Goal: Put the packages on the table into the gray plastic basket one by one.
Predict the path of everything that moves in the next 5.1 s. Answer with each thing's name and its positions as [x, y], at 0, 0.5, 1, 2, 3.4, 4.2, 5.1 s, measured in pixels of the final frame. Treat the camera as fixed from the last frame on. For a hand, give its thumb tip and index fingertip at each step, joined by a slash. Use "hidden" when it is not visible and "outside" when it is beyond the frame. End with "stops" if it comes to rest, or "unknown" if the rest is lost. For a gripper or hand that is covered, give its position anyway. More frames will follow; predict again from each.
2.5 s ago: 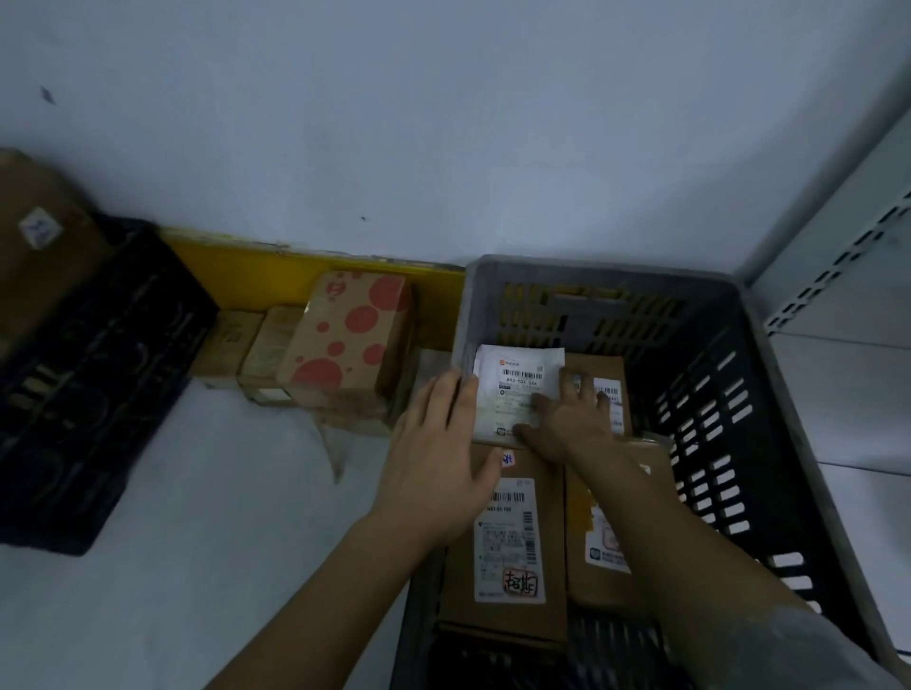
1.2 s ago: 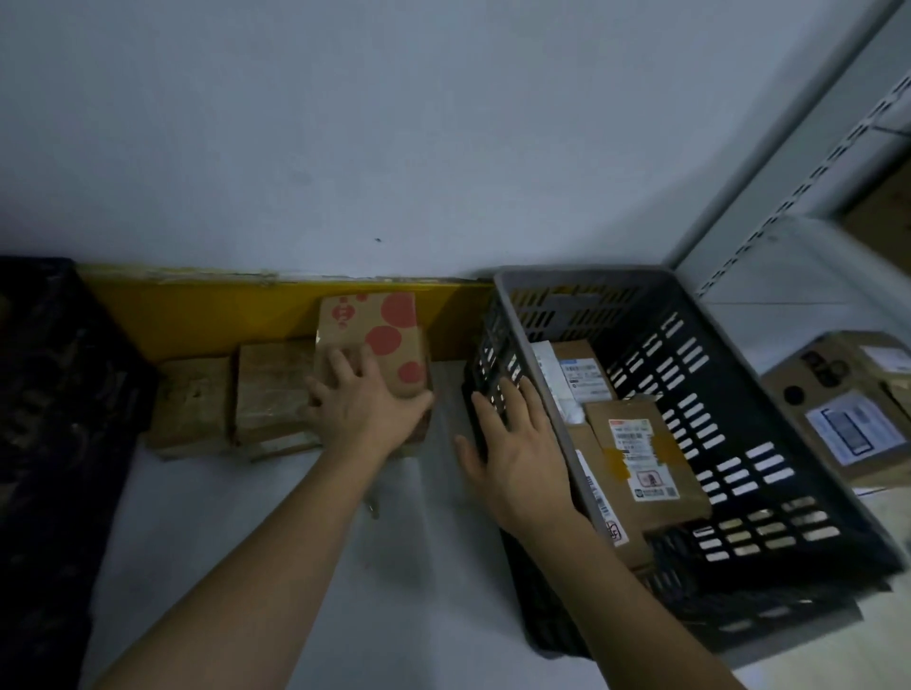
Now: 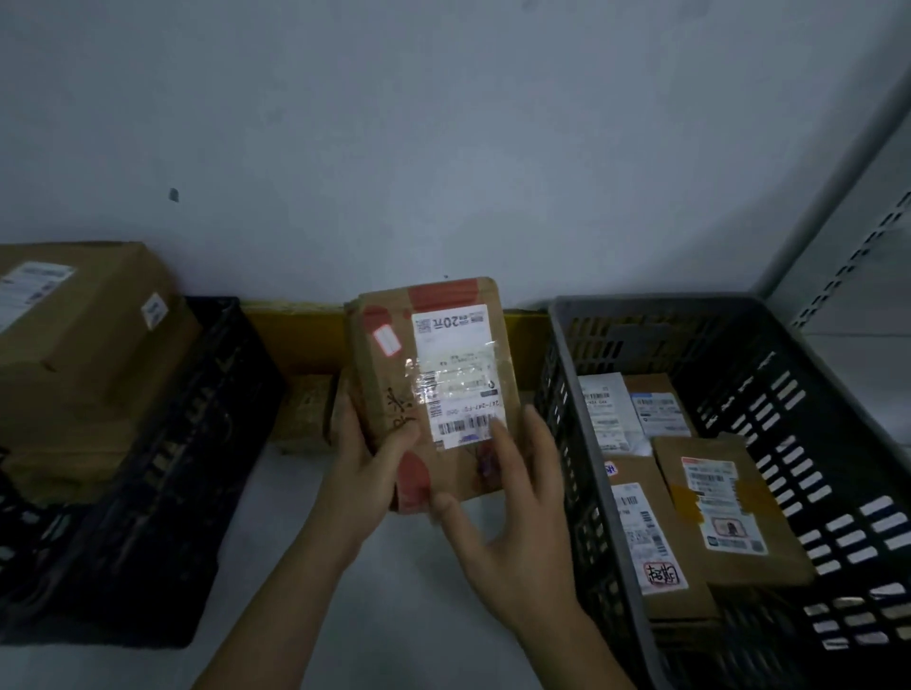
cardboard box with red dots: [434, 391] [434, 377] [470, 439] [488, 401] [609, 376] [606, 390] [631, 390]
left hand: [418, 424]/[370, 366] [404, 432]/[411, 414] [457, 430]/[449, 341] [443, 360]/[482, 361] [637, 473]/[599, 404] [645, 460]/[592, 395] [428, 458]/[397, 410]
right hand: [441, 493]/[493, 417] [514, 417]/[569, 358] [504, 366]/[501, 300] [553, 449]/[576, 395] [643, 386]/[653, 378] [621, 399]/[651, 364] [468, 446]/[502, 403]

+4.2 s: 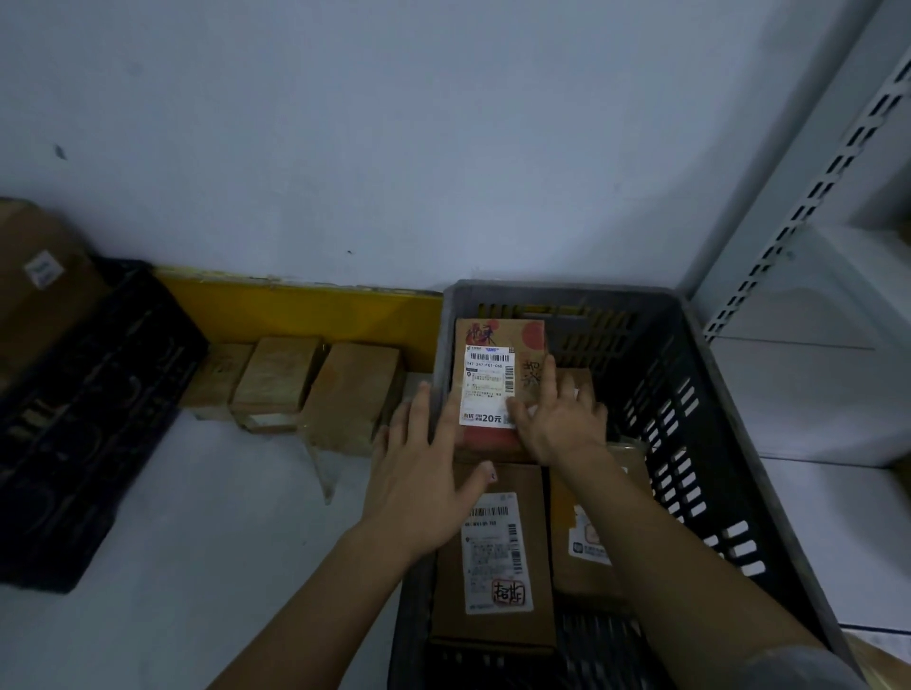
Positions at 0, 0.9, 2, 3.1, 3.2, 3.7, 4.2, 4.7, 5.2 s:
brown box with white label and small sticker: [352, 397] [352, 397] [377, 394] [276, 378] [278, 386] [225, 474] [259, 396] [328, 405] [622, 372]
left hand: [490, 462]/[451, 390] [283, 441]/[268, 389] [273, 427]/[262, 389] [215, 459]/[198, 358] [192, 431]/[184, 351] [182, 456]/[248, 385] [150, 352]/[200, 348] [203, 373]/[244, 372] [421, 419]/[439, 361]
right hand: [512, 395]/[555, 360] [324, 432]/[374, 390] [321, 433]/[384, 402] [223, 431]/[311, 384] [253, 429]/[295, 381] [213, 432]/[206, 400] [243, 410]/[338, 364] [266, 448]/[306, 404] [626, 431]/[629, 403]

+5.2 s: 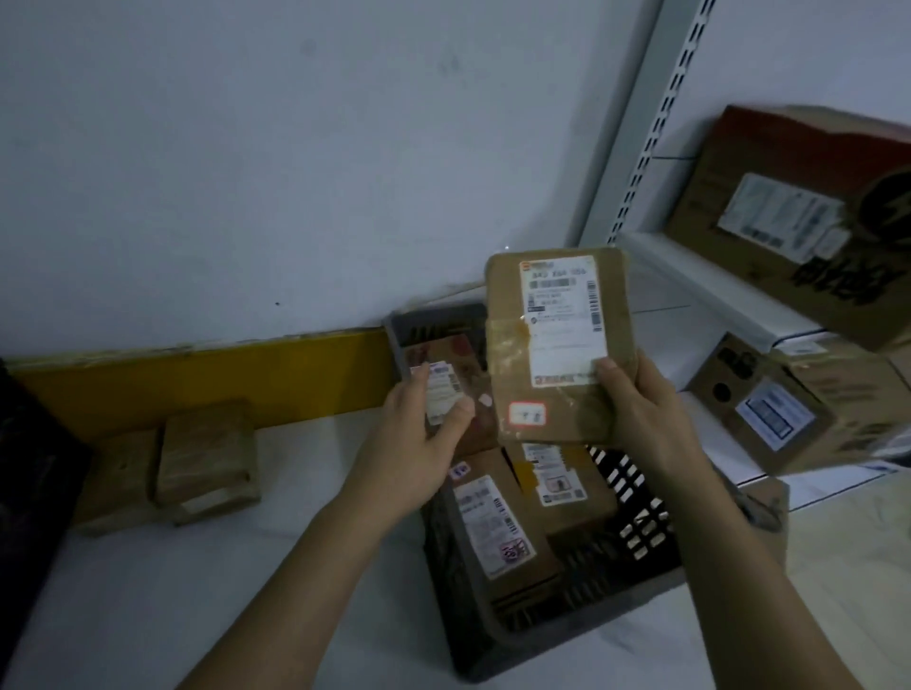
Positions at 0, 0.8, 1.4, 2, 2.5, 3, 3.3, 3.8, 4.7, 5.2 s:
brown box with white label and small sticker: [558, 346] [543, 420] [540, 418] [516, 377] [521, 377] [543, 369] stops
medium box wrapped in glossy tape: [208, 458] [208, 458] [208, 458] [208, 458] [208, 458] [208, 458] [208, 458] [208, 458] [204, 453] [189, 451]
left hand: [470, 400]/[452, 361] [510, 428]/[463, 385] [505, 424]/[457, 386] [501, 421]/[457, 393] [492, 414]/[451, 382] [321, 467]/[275, 428] [195, 536]/[151, 494] [145, 544]/[105, 507] [117, 466]/[161, 469] [198, 505]/[112, 434]
right hand: [603, 363]/[595, 349] [561, 402]/[580, 372] [571, 399]/[574, 407] [541, 360]/[541, 341] [518, 366]/[524, 350] [411, 379]/[426, 347] [266, 480]/[298, 432] [192, 507]/[227, 456] [215, 480]/[228, 455] [177, 472]/[231, 433]

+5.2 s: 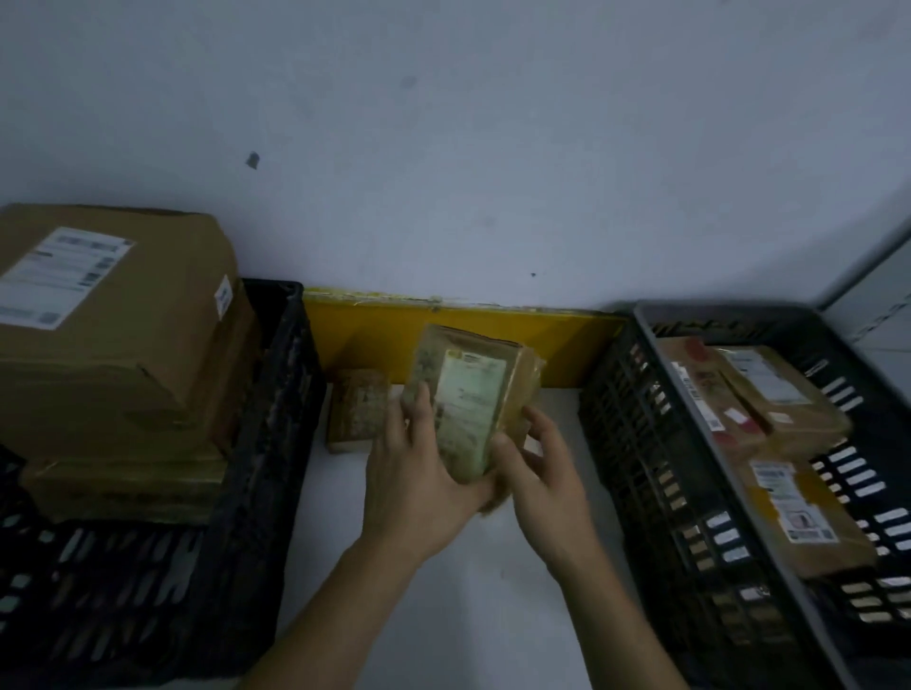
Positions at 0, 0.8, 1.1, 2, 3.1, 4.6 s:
medium box wrapped in glossy tape: [471, 410] [482, 415] [471, 480] [452, 551] [530, 429] [732, 506]
left hand: [512, 475]/[419, 380] [465, 414]/[377, 361] [465, 426]/[441, 356] [414, 419]/[418, 382] [496, 402]/[496, 386] [781, 509]/[719, 440]
right hand: [497, 438]/[520, 404] [563, 438]/[601, 411] [524, 445]/[530, 382] [485, 474]/[494, 434] [572, 473]/[585, 414] [769, 556]/[780, 468]

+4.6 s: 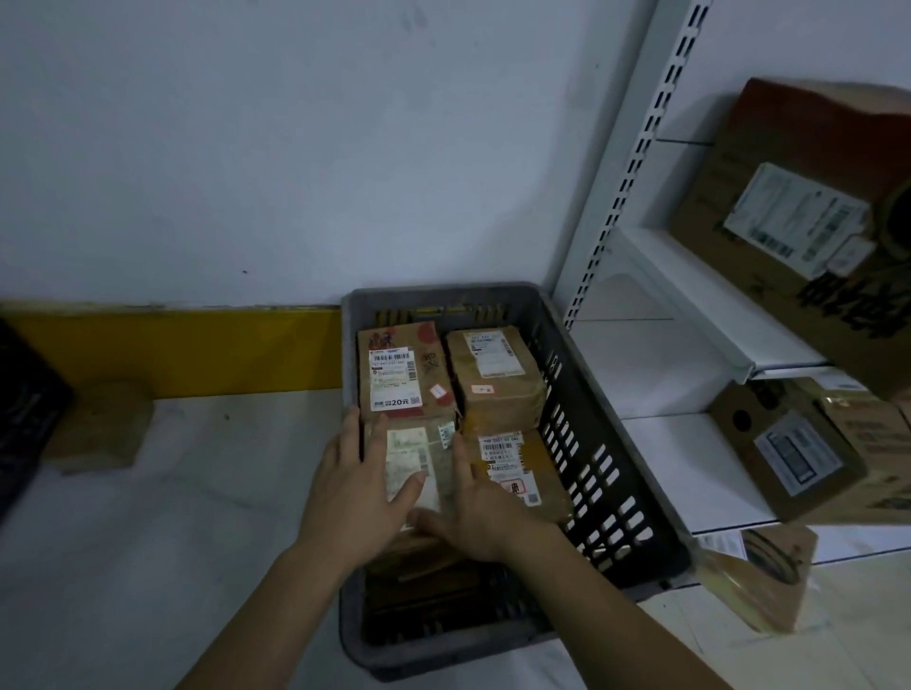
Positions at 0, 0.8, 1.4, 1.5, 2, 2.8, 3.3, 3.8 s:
small taped box with red stamp: [100, 425] [100, 425] [100, 425] [100, 425] [100, 425] [95, 440] [55, 416] [26, 416]
left hand: [420, 470]/[378, 409] [224, 473]/[192, 415] [20, 495]/outside [17, 489]/outside [33, 477]/outside [24, 442]/[32, 441] outside/[21, 364] outside
right hand: [406, 518]/[458, 433] [277, 449]/[326, 388] [58, 500]/[110, 441] [54, 496]/[102, 437] [62, 489]/[95, 415] [67, 441]/[116, 420] [87, 403]/[83, 390] [22, 423]/[81, 376]

